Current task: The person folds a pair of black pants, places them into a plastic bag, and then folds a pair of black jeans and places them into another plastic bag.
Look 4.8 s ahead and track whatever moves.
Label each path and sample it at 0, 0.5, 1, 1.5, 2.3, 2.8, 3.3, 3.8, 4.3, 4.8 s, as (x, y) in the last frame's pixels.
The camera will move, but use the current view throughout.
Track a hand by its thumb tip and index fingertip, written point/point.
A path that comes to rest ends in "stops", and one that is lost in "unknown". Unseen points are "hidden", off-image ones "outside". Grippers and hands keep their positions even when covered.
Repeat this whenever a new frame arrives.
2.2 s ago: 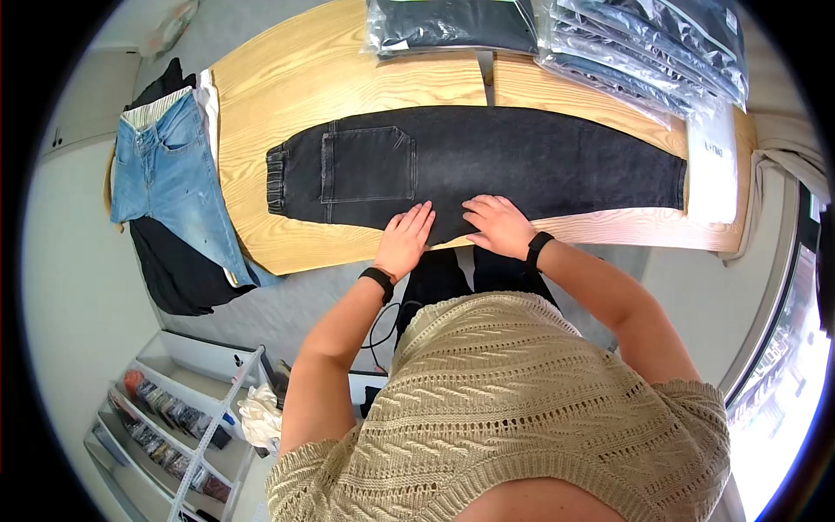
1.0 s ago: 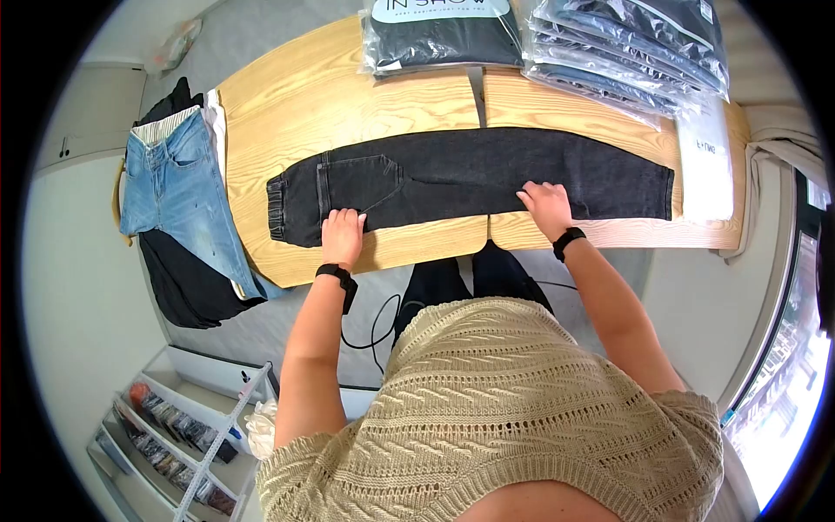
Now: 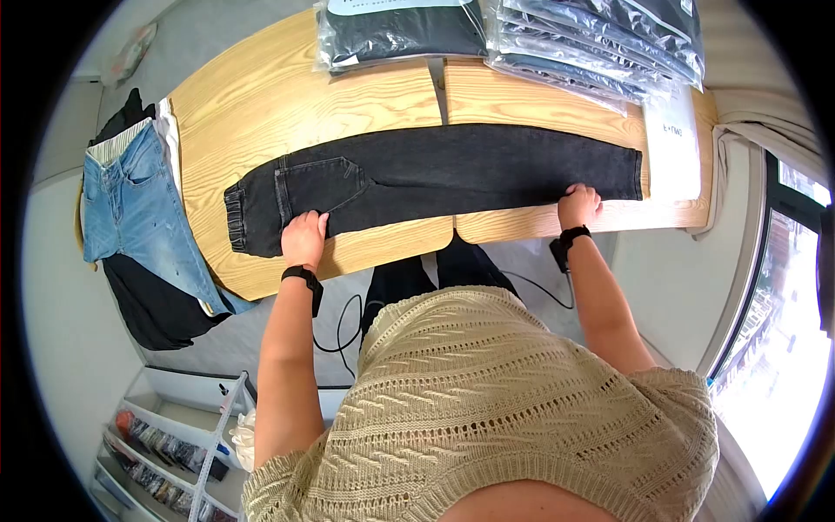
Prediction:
black jeans with elastic waistband: (431, 174) (419, 167) (409, 166) (461, 170) (459, 166) (418, 175) (387, 177) (372, 183) (374, 184) (479, 165)
left hand: (326, 212)/(314, 219) (324, 211)/(314, 221) (377, 224)/(376, 200) (408, 221)/(406, 190) (404, 223)/(405, 190) (401, 223)/(403, 192) (395, 228)/(392, 202) (251, 223)/(229, 223) (241, 223)/(243, 221) (496, 151)/(497, 155)
right hand: (564, 191)/(559, 181) (384, 188)/(399, 180) (382, 181)/(397, 179) (598, 161)/(603, 157) (632, 172)/(619, 165) (513, 166)/(524, 134) (429, 202)/(407, 175) (414, 206)/(403, 182) (417, 206)/(404, 181) (425, 205)/(419, 179)

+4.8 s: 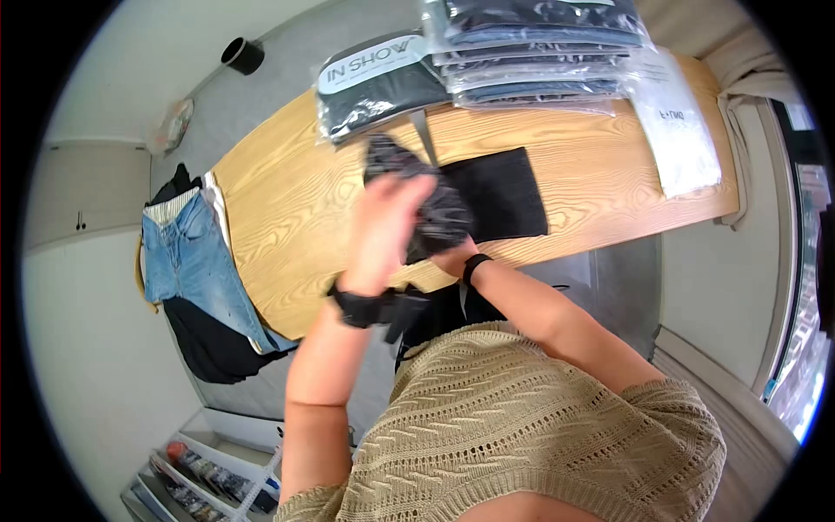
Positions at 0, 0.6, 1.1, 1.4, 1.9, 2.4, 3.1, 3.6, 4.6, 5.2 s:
clear plastic bag with printed logo: (673, 124) (673, 124) (673, 124) (673, 124) (673, 124) (673, 124) (673, 124) (673, 124) (672, 113) (616, 190)
left hand: (419, 180)/(427, 184) (430, 264)/(435, 226) (494, 247)/(474, 204) (493, 236)/(468, 199) (475, 221)/(470, 197) (470, 224)/(468, 198) (416, 248)/(431, 216) (424, 257)/(437, 216) (426, 263)/(432, 214) (434, 253)/(432, 220)
right hand: (426, 244)/(419, 222) (475, 269)/(472, 263) (536, 195)/(533, 197) (529, 178)/(524, 177) (538, 203)/(545, 176) (516, 212)/(503, 193) (527, 209)/(504, 189) (595, 169)/(597, 148) (685, 145)/(684, 151) (563, 221)/(564, 218)

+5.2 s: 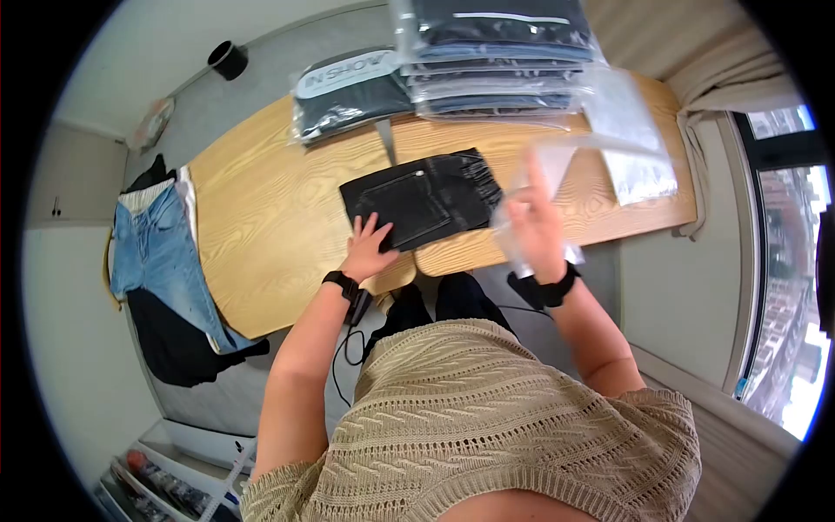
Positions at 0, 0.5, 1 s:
clear plastic bag with printed logo: (561, 183) (358, 241) (276, 247)
left hand: (390, 250)/(390, 219) (301, 271)/(297, 244) (231, 274)/(241, 273)
right hand: (506, 203)/(508, 201) (306, 309)/(308, 304) (356, 267)/(353, 254)

